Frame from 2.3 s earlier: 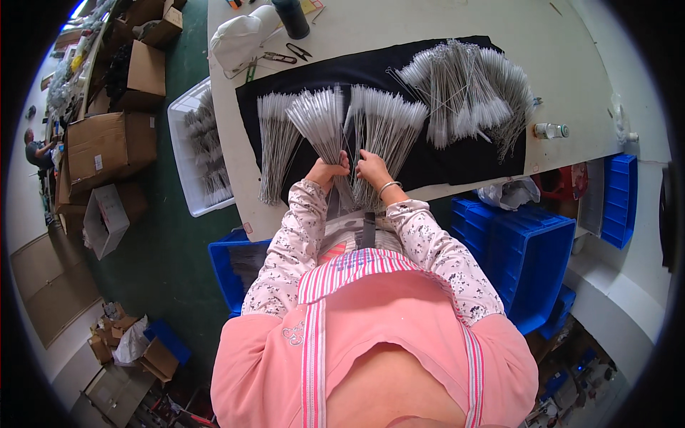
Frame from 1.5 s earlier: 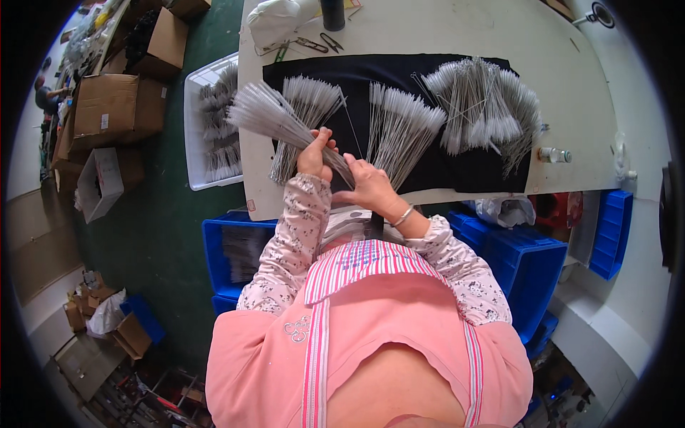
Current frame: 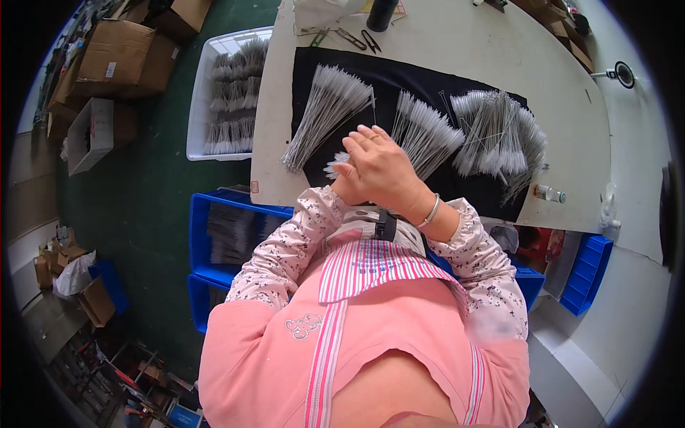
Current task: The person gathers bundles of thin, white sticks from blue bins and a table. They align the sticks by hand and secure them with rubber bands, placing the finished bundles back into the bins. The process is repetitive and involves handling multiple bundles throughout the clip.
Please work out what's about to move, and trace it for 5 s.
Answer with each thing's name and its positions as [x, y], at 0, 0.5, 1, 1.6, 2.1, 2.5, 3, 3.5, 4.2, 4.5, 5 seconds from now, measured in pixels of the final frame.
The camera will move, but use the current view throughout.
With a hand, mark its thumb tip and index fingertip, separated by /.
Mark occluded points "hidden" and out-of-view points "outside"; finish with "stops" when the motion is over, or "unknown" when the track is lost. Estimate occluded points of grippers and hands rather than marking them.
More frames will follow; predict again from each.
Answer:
bundle of white-bristled wire brushes: [338, 166] [355, 163] [391, 115] [375, 125] [362, 128] [369, 133] [370, 133] [375, 135] [378, 131] [382, 132] [384, 132]
left hand: [389, 174]/[385, 162] [384, 174]/[375, 165] [376, 202]/[395, 196] [375, 176]/[375, 160] [369, 164]/[373, 158] [368, 167]/[370, 162] [362, 161]/[369, 160] [349, 156]/[369, 155] [372, 166]/[368, 164] [357, 159]/[359, 164] [361, 163]/[361, 167]
right hand: [340, 167]/[350, 140] [417, 134]/[399, 151] [377, 124]/[376, 128] [374, 152]/[370, 151] [393, 143]/[383, 145] [382, 144]/[374, 147] [388, 143]/[380, 147] [387, 145]/[377, 147] [373, 154]/[372, 150] [378, 153]/[380, 152] [381, 152]/[378, 149]

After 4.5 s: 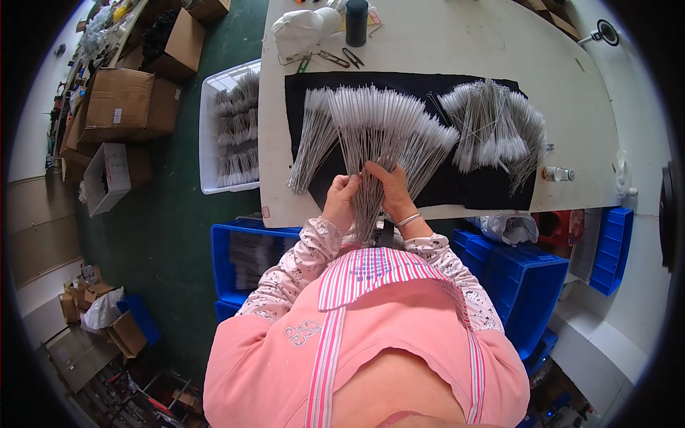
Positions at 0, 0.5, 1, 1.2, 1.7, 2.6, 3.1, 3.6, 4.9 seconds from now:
bundle of white-bristled wire brushes: [371, 143] [373, 143] [385, 144] [399, 148] [419, 151] [402, 138] [358, 126] [346, 143] [320, 185]
bundle of white-bristled wire brushes: [314, 139] [314, 139] [314, 139] [314, 139] [319, 131] [310, 123] [295, 128] [317, 143] hidden
left hand: [352, 173]/[356, 177] [356, 176]/[359, 180] [395, 200]/[388, 182] [400, 206]/[397, 200] [334, 161]/[304, 141] [311, 152]/[293, 137] [308, 145]/[309, 145] [355, 158]/[362, 158] [335, 152]/[352, 153]
right hand: [370, 164]/[372, 163] [373, 163]/[371, 160] [377, 168]/[369, 161] [385, 171]/[370, 160] [393, 164]/[394, 160] [382, 144]/[385, 145] [349, 125]/[352, 144] [361, 119]/[350, 145] [319, 172]/[322, 167]

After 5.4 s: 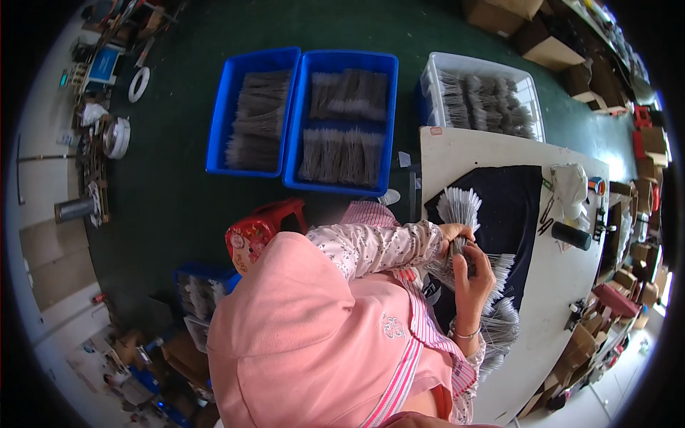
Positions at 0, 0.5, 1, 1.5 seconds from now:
bundle of white-bristled wire brushes: [459, 223] [406, 239] [253, 167] [242, 157]
left hand: [474, 236]/[474, 241] [407, 255]/[419, 253] [253, 192]/[245, 181] [231, 155]/[240, 149]
right hand: [456, 257]/[469, 249] [412, 325]/[408, 292] [365, 240]/[351, 240] [317, 198]/[312, 207]

